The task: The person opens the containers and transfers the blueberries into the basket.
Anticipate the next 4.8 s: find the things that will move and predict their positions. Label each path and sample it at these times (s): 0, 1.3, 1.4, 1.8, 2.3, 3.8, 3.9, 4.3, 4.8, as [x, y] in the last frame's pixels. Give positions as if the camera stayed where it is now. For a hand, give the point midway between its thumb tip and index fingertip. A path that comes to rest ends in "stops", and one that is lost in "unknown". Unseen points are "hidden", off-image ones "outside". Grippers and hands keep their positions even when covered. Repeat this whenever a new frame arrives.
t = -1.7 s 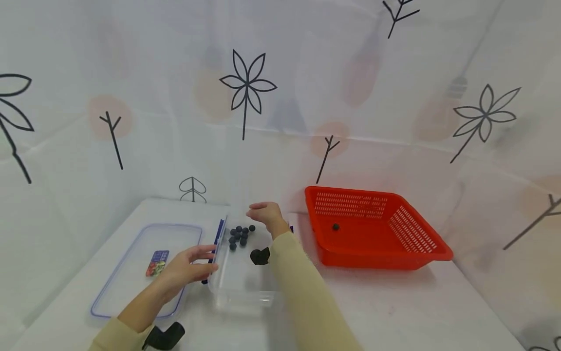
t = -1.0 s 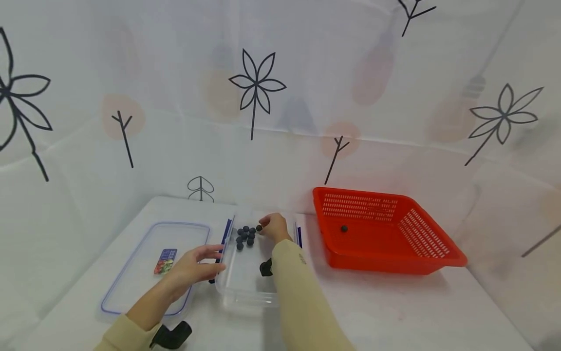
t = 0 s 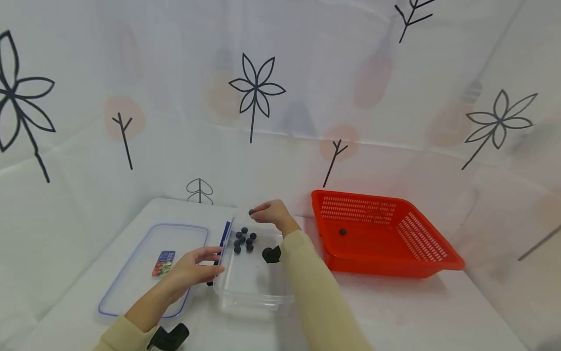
blueberry: [252, 212] [297, 203] [302, 203] [334, 210] [363, 216] [382, 213] [368, 237] stops
right hand: [259, 215] [302, 204] [307, 205] [335, 210] [363, 216] [387, 211] [389, 210] [389, 206] [378, 217]

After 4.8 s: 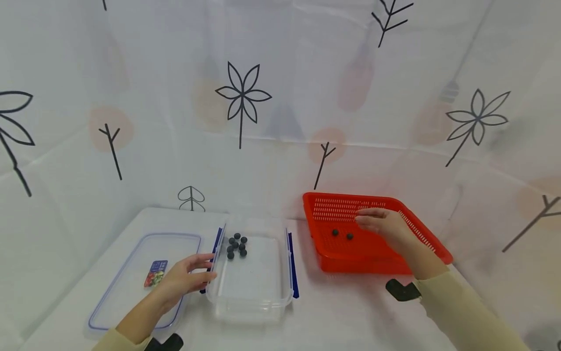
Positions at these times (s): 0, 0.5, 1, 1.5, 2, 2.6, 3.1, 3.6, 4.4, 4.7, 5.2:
blueberry: [244, 240] [244, 240] [244, 240] [244, 240] [244, 240] [244, 240] [244, 240] [244, 240] [241, 240] [240, 240] [229, 226]
right hand: [365, 216] [346, 229] [318, 229] [290, 229] [275, 222] [267, 214] [259, 212] [255, 227] [251, 241] [249, 244] [238, 228]

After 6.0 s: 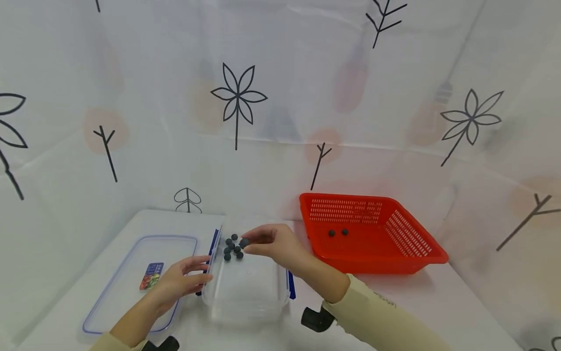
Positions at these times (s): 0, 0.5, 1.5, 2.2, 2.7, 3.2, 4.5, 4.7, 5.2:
blueberry: [244, 243] [298, 241] [365, 223] [371, 210] [368, 206] hidden [339, 238] stops
right hand: [251, 245] [306, 243] [374, 224] [378, 213] [375, 206] unknown

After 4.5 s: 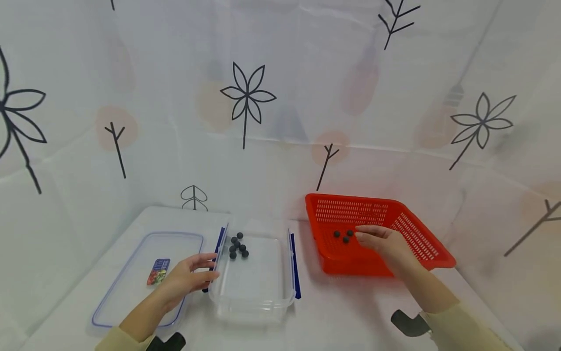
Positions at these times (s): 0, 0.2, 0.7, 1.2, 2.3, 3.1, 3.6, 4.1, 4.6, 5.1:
blueberry: [243, 248] [243, 248] [243, 248] [243, 248] [243, 248] [243, 248] [243, 248] [241, 248] [229, 229] [234, 249]
right hand: [363, 232] [359, 238] [335, 243] [308, 242] [264, 216] [251, 227] [250, 244] [250, 247] [238, 230] [242, 250]

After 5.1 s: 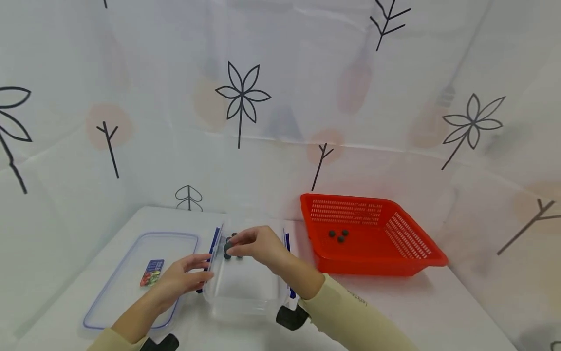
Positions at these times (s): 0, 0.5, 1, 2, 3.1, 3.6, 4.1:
blueberry: [228, 247] [270, 254] [321, 244] [365, 223] [368, 209] [363, 217] [347, 238]
right hand: [236, 249] [277, 256] [328, 245] [374, 224] [379, 210] [373, 215] [373, 208]

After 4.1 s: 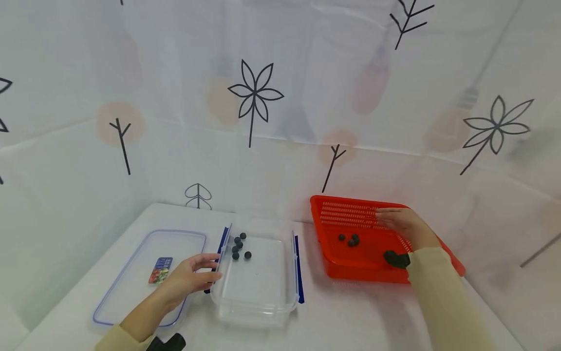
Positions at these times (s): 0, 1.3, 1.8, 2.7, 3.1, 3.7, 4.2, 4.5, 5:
blueberry: [247, 255] [247, 255] [247, 255] [247, 255] [247, 255] [247, 255] [247, 255] [247, 256] [242, 245]
right hand: [386, 213] [340, 255] [312, 254] [277, 241] [267, 232] [254, 228] [256, 251] [257, 256] [251, 249]

